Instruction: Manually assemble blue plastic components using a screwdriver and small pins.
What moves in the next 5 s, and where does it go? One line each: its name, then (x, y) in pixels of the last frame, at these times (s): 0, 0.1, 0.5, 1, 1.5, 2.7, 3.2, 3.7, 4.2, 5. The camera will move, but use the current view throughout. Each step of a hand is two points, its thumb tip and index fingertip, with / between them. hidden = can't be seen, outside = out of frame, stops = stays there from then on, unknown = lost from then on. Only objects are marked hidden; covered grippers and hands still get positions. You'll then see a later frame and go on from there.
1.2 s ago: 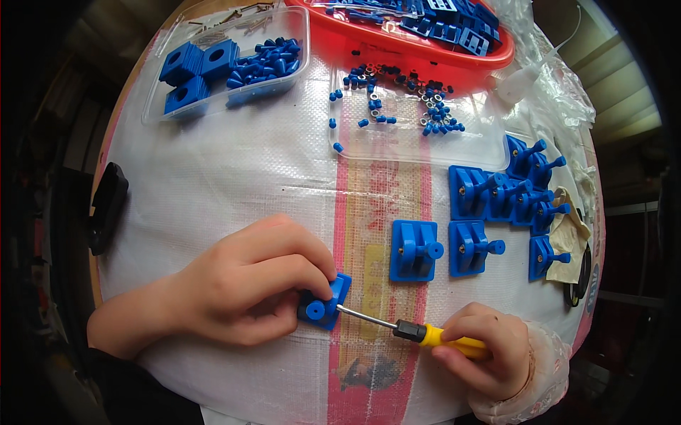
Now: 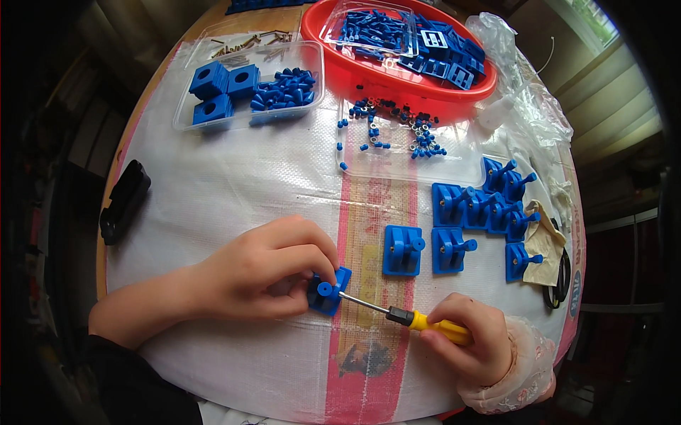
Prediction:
left hand: (300, 292)/(323, 284) (293, 293)/(313, 283) (298, 294)/(306, 287) (293, 291)/(305, 286) (291, 291)/(308, 284) (316, 310)/(325, 284) (317, 313)/(332, 282) stops
right hand: (423, 339)/(431, 321) (417, 337)/(425, 319) (420, 338)/(428, 320) (418, 338)/(426, 320) (419, 340)/(426, 321) (417, 340)/(428, 318) (418, 339)/(427, 313) (419, 337)/(424, 313) (414, 340)/(424, 315) (415, 339)/(422, 309)

